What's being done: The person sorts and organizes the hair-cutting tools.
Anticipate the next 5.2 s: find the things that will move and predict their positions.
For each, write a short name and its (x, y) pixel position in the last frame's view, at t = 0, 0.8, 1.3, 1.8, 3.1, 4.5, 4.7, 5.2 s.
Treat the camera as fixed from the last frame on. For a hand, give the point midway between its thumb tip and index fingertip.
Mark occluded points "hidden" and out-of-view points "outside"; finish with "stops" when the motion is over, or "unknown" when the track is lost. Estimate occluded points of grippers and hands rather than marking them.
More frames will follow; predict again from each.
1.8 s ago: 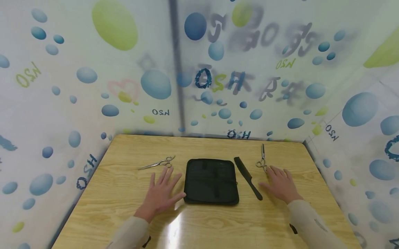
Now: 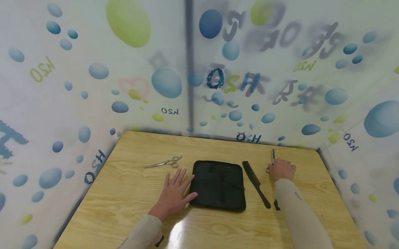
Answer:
silver thinning shears: (273, 162) (273, 163) (270, 165) (272, 167) (260, 160) (228, 165) (225, 166) (221, 166)
right hand: (269, 169) (272, 169) (272, 171) (272, 175) (260, 168) (224, 168) (220, 169) (216, 171)

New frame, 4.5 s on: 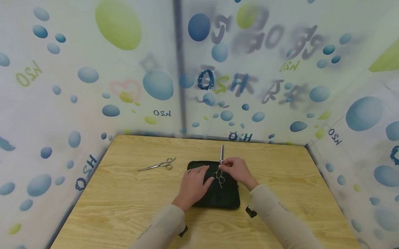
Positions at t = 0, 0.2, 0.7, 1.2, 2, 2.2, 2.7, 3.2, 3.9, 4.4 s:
silver thinning shears: (221, 164) (218, 165) (214, 165) (213, 166) (205, 170) (201, 171) (192, 171) (187, 171) stops
left hand: (207, 172) (208, 172) (208, 174) (207, 176) (198, 178) (193, 178) (184, 175) (177, 174) stops
right hand: (217, 167) (213, 168) (209, 170) (208, 171) (213, 175) (216, 176) (224, 178) (228, 180) (230, 186) (230, 187)

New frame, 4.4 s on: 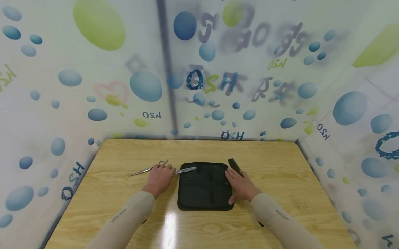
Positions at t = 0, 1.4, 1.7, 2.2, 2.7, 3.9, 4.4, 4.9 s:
silver thinning shears: (178, 172) (187, 170) (188, 170) (188, 170) (191, 169) (193, 169) stops
left hand: (168, 174) (180, 171) (180, 171) (174, 174) (177, 172) (180, 170) stops

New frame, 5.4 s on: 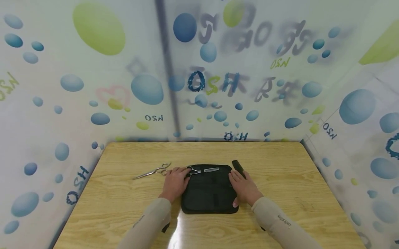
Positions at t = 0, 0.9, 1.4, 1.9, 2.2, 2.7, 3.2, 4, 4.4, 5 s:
left hand: (187, 173) (192, 173) (192, 173) (193, 173) (194, 172) (195, 172) (194, 173) (155, 171) (150, 173) (148, 174)

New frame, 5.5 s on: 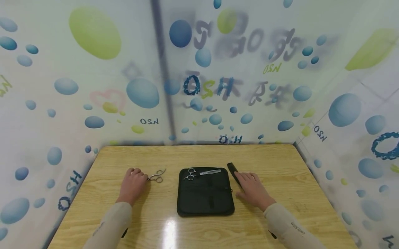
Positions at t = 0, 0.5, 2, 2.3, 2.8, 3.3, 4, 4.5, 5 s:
silver pointed hair-cutting scissors: (148, 179) (147, 181) (189, 184) (197, 185) (206, 185) (211, 186) (226, 181) (232, 180) (235, 180)
left hand: (141, 180) (141, 183) (184, 183) (194, 186) (202, 186) (200, 183) (176, 192) (177, 199) (177, 200)
right hand: (232, 183) (229, 183) (204, 182) (204, 182) (208, 186) (211, 186) (224, 182) (231, 181) (234, 182)

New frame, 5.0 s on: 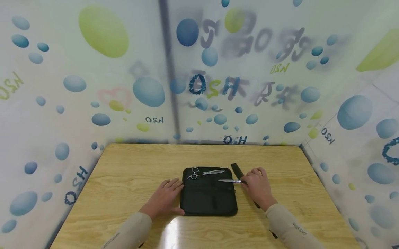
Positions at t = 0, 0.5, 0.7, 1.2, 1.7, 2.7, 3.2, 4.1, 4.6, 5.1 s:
silver pointed hair-cutting scissors: (239, 181) (238, 182) (237, 181) (233, 181) (229, 180) (224, 181) (220, 181) (218, 181) stops
right hand: (238, 182) (236, 182) (235, 182) (231, 182) (228, 181) (223, 182) (218, 181) (219, 181) (226, 182) (224, 183)

